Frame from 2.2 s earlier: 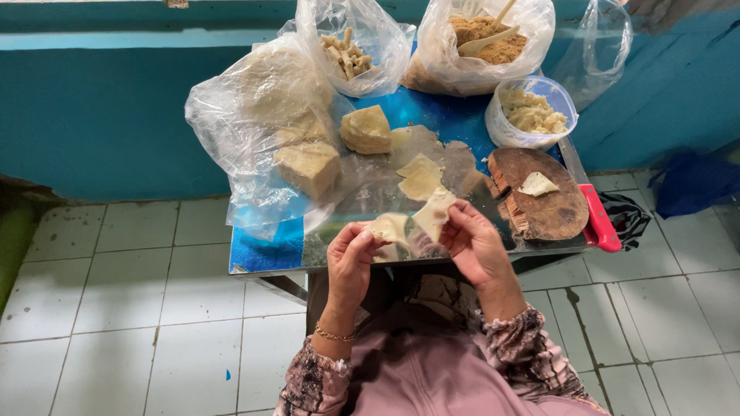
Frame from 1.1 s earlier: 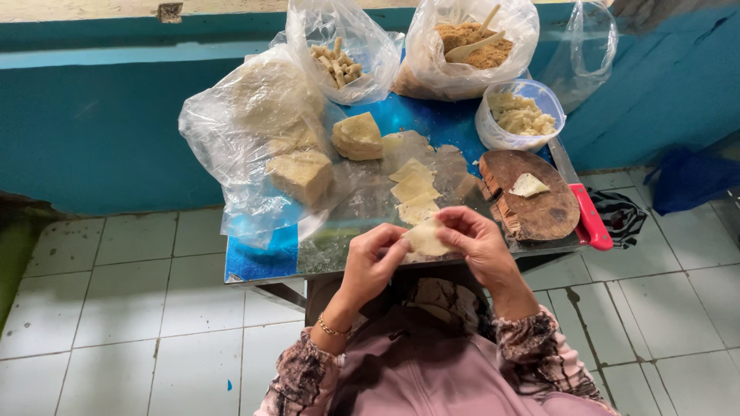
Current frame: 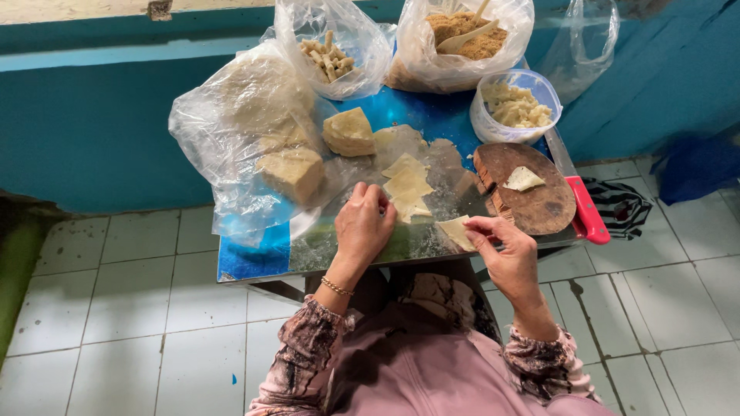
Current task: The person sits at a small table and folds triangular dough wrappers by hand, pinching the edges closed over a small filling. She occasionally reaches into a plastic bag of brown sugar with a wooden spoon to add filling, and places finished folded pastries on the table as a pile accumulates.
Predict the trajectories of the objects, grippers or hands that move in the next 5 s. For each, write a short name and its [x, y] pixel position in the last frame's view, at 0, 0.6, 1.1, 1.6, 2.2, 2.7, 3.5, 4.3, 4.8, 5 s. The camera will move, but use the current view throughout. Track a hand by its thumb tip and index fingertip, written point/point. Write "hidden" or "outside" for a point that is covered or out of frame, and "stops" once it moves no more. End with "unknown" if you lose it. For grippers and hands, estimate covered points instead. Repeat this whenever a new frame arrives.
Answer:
thin triangular dough wrapper: [457, 232] [455, 232] [447, 230] [402, 236] [408, 220] stops
left hand: [390, 204]/[382, 205] [412, 219]/[417, 203] [398, 231]/[405, 220] [396, 228]/[399, 216] [401, 219]/[398, 209] [396, 215]/[396, 209] [399, 216]/[400, 212] stops
right hand: [470, 232]/[469, 220] [468, 230]/[463, 220] [462, 230]/[454, 217] [406, 226]/[402, 208] [417, 211]/[419, 200] [517, 138]/[530, 112] [494, 139]/[512, 124] [506, 142]/[521, 129] [444, 196]/[422, 185] [430, 219]/[409, 199]

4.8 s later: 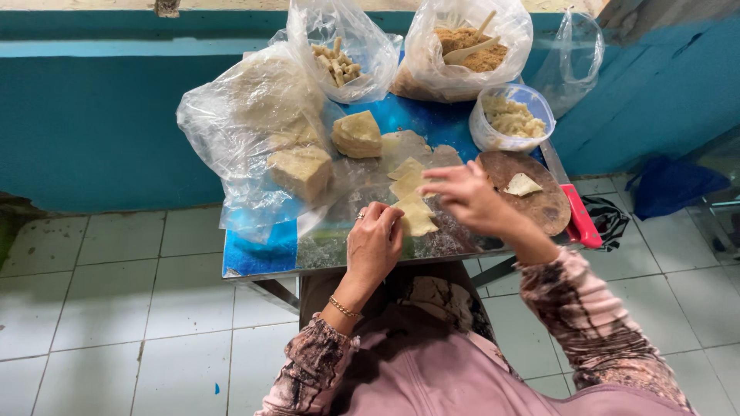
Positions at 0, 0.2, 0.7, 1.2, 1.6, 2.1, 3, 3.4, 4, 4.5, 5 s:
small pale spoon: [465, 52] [465, 52] [465, 52] [465, 52] [465, 52] [465, 52] [465, 52] [465, 52] [464, 58] [489, 53] [438, 194]
left hand: [398, 224]/[399, 217] [402, 221]/[399, 219] [403, 221]/[400, 219] [403, 220]/[402, 218] [404, 220]/[399, 220] [401, 221]/[397, 217] [394, 231]/[395, 222] [399, 238]/[398, 232] [399, 236]/[398, 232] [396, 236]/[396, 231] [391, 226]/[393, 221]
right hand: [442, 201]/[422, 191] [428, 225]/[409, 204] [448, 181]/[410, 170] [449, 143]/[428, 130] [436, 219]/[407, 201] [442, 160]/[418, 148] [530, 86]/[535, 60] [472, 63]/[476, 57] [466, 58]/[473, 61] [496, 56]/[499, 57] [448, 189]/[447, 186]

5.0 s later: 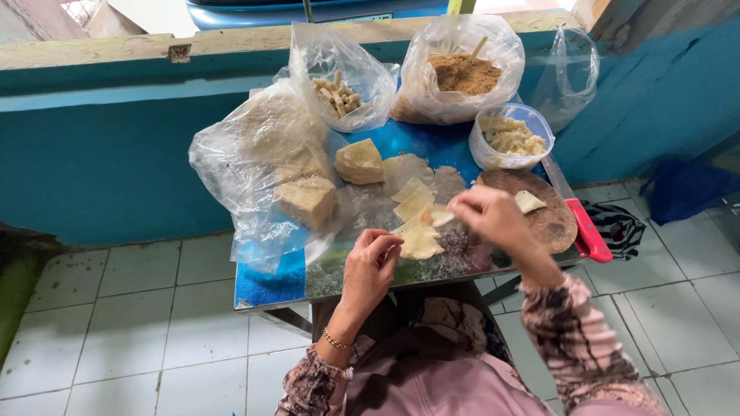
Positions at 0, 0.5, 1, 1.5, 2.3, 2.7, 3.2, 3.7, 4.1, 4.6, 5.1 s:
small pale spoon: [442, 216] [434, 231] [430, 233] [457, 185] [487, 82] stops
left hand: [399, 247]/[401, 242] [408, 254]/[417, 243] [405, 255]/[410, 242] [400, 252]/[402, 245] [402, 250]/[392, 246] [401, 250]/[394, 248] [412, 256]/[407, 247] [404, 247]/[405, 243] [398, 233]/[400, 230] [424, 283]/[423, 277] [422, 268]/[418, 268]
right hand: [454, 207]/[453, 204] [440, 231]/[439, 224] [440, 235]/[434, 224] [474, 180]/[468, 179] [451, 197]/[457, 190] [436, 253]/[442, 249] [427, 259]/[429, 241] [418, 252]/[418, 244] [423, 243]/[422, 236] [429, 271]/[435, 267] [432, 274]/[431, 267]

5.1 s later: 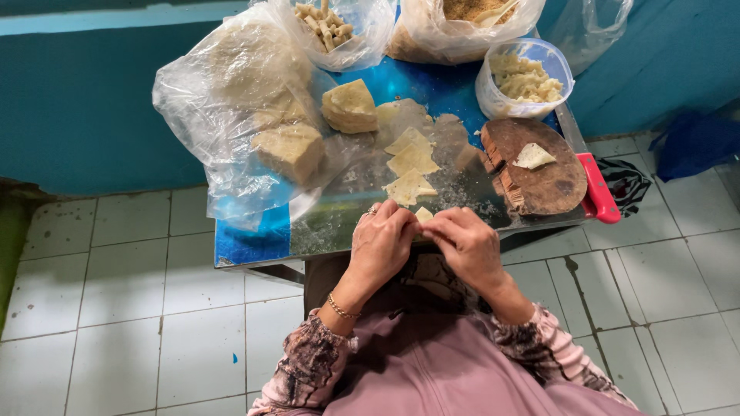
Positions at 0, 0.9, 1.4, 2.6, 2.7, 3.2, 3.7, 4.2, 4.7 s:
left hand: [417, 226]/[412, 226] [420, 237]/[419, 230] [417, 225]/[415, 222] [395, 213]/[396, 203] [403, 215]/[406, 202] [397, 213]/[400, 204] [398, 212]/[401, 204] [397, 211]/[400, 194] [399, 212]/[401, 194]
right hand: [427, 232]/[426, 224] [432, 224]/[434, 221] [434, 221]/[430, 211] [455, 39]/[445, 21] [504, 49]/[500, 32] [511, 62]/[501, 62] [519, 115]/[513, 104] [442, 178]/[421, 162] [451, 187]/[435, 173]

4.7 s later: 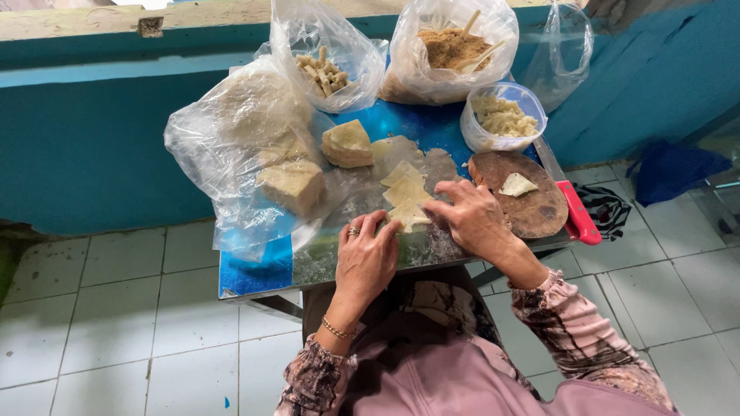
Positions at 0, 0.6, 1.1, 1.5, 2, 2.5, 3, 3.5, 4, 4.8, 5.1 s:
small pale spoon: [478, 61] [478, 61] [478, 61] [478, 61] [468, 64] [463, 66] [449, 117] [421, 212] [426, 212] [449, 160] [473, 46]
left hand: [395, 240]/[396, 223] [395, 242]/[399, 226] [395, 241]/[398, 227] [395, 242]/[398, 227] [396, 242]/[398, 229] [396, 243]/[397, 227] [384, 226]/[390, 218] [395, 228]/[407, 216] [394, 230]/[402, 221] [383, 221]/[387, 213] [387, 224]/[389, 216]
right hand: [444, 215]/[428, 202] [436, 231]/[422, 207] [432, 237]/[417, 222] [443, 245]/[422, 235] [479, 55]/[480, 46] [474, 59]/[478, 70] [473, 113]/[466, 116] [434, 209]/[434, 205] [442, 206]/[441, 202] [472, 155]/[465, 157] [491, 42]/[496, 47]

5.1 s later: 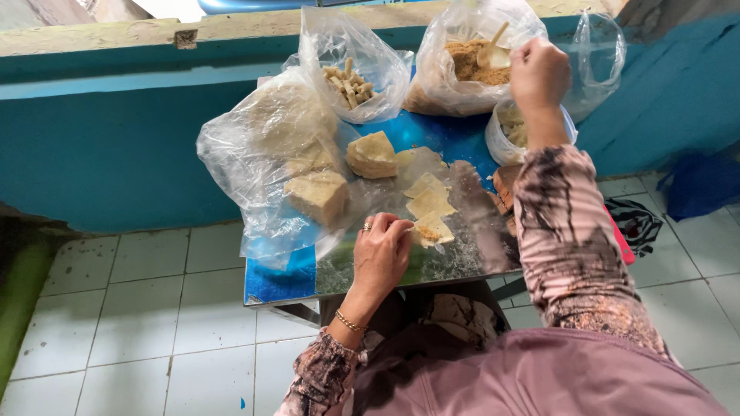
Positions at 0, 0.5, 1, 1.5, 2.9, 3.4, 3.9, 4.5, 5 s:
thin triangular dough wrapper: [432, 231] [432, 231] [429, 228] [428, 232] [434, 242] [434, 241] [432, 246] [429, 245] [425, 236]
small pale spoon: [498, 57] [501, 75] stops
left hand: [407, 234]/[409, 226] [411, 231]/[406, 229] [416, 230]/[411, 227] [423, 236]/[423, 233] [427, 249]/[425, 251] [427, 252]/[429, 250] [431, 257]/[425, 253] [426, 252]/[425, 246] [407, 231]/[411, 225]
right hand: [517, 52]/[522, 58] [453, 226]/[459, 218] [441, 230]/[443, 225] [433, 248]/[429, 226] [438, 254]/[443, 250] [441, 248]/[440, 242] [438, 252]/[441, 249] [435, 250]/[436, 242] [430, 251]/[428, 228]

